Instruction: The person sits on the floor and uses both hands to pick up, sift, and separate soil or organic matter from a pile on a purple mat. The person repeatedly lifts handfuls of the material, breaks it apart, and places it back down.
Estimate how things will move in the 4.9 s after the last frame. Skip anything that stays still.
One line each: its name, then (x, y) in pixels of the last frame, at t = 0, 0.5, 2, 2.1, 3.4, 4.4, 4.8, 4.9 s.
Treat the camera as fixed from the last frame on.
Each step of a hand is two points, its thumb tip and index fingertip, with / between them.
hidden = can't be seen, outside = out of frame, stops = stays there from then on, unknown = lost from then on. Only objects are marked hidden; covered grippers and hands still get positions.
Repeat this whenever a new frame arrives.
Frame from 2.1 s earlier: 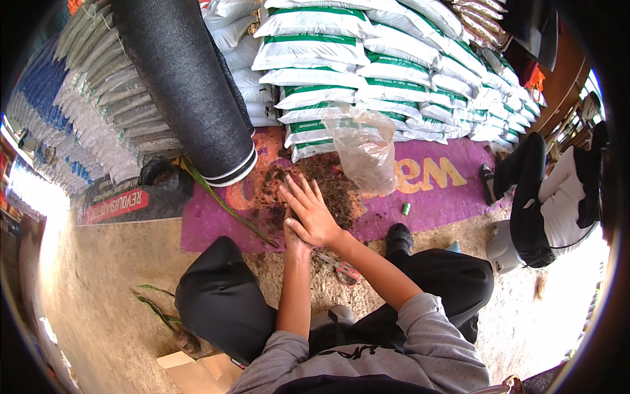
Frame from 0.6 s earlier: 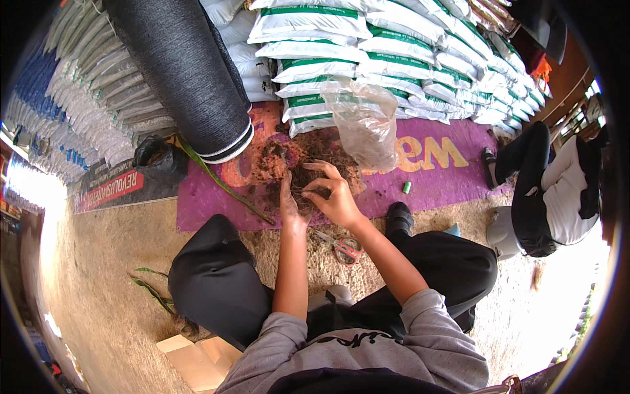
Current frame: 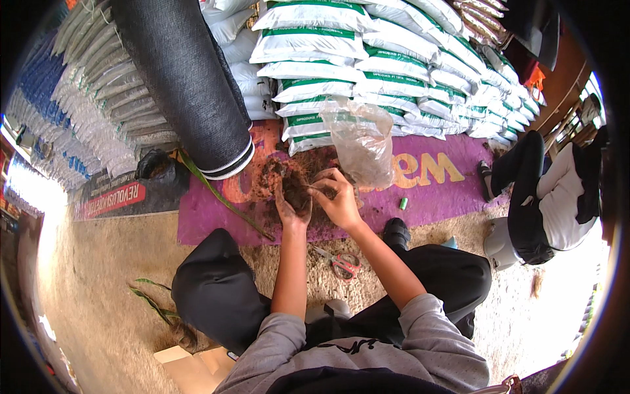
clump of dark fibrous soil: (295, 191) (297, 197) (299, 208) (299, 207) (314, 208) (292, 214) (299, 215) (302, 217)
left hand: (278, 181)/(289, 169) (277, 187)/(292, 176) (289, 195)/(297, 185) (291, 196)/(298, 185) (301, 202)/(310, 199) (278, 204)/(298, 191) stops
right hand: (313, 193)/(315, 184) (308, 208)/(311, 180) (300, 228)/(305, 196) (299, 227)/(305, 195) (304, 213)/(315, 190) (303, 226)/(298, 205) (322, 218)/(323, 200) (332, 215)/(333, 199)

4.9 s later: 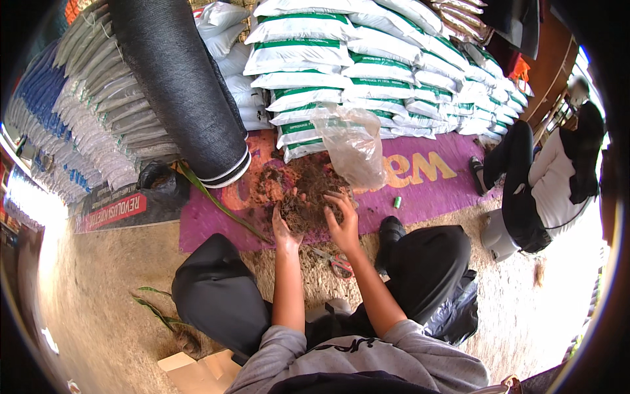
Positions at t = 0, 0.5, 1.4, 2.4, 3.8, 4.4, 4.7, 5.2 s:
clump of dark fibrous soil: (296, 215) (287, 212) (291, 210) (300, 211) (302, 215) (288, 217) (274, 219) (290, 216)
left hand: (277, 201)/(290, 189) (276, 196)/(289, 187) (277, 195)/(288, 186) (284, 198)/(295, 194) (292, 199)/(298, 194) (273, 200)/(281, 198) (257, 205)/(264, 202) (271, 198)/(279, 198)
right hand: (324, 211)/(324, 195) (293, 211)/(287, 193) (297, 214)/(297, 191) (292, 222)/(312, 192) (312, 212)/(313, 207) (328, 185)/(328, 185) (341, 152)/(340, 151) (296, 191)/(284, 181)

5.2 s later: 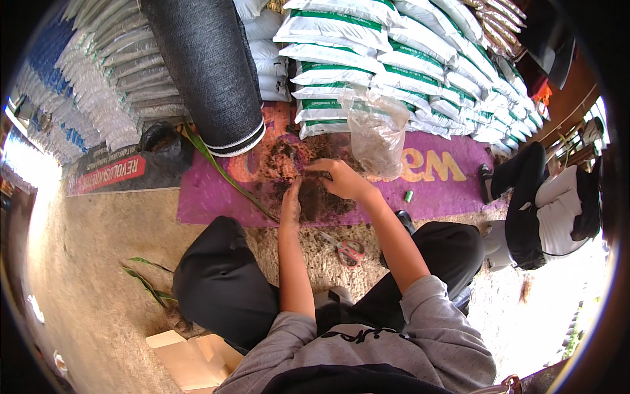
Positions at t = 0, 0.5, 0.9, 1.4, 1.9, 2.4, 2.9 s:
clump of dark fibrous soil: (310, 198) (285, 197) (300, 192) (306, 177) (313, 170) (310, 191) (309, 188)
left hand: (294, 176)/(300, 177) (266, 182)/(276, 176) (289, 181)/(306, 169) (287, 164)/(301, 154) (297, 156)/(308, 148) (290, 174)/(302, 168) (291, 174)/(301, 170)
right hand: (323, 173)/(312, 160) (367, 144)/(376, 126) (296, 200)/(298, 167) (339, 172)/(340, 161) (325, 184)/(327, 172) (366, 173)/(369, 171) (547, 206)/(553, 190)

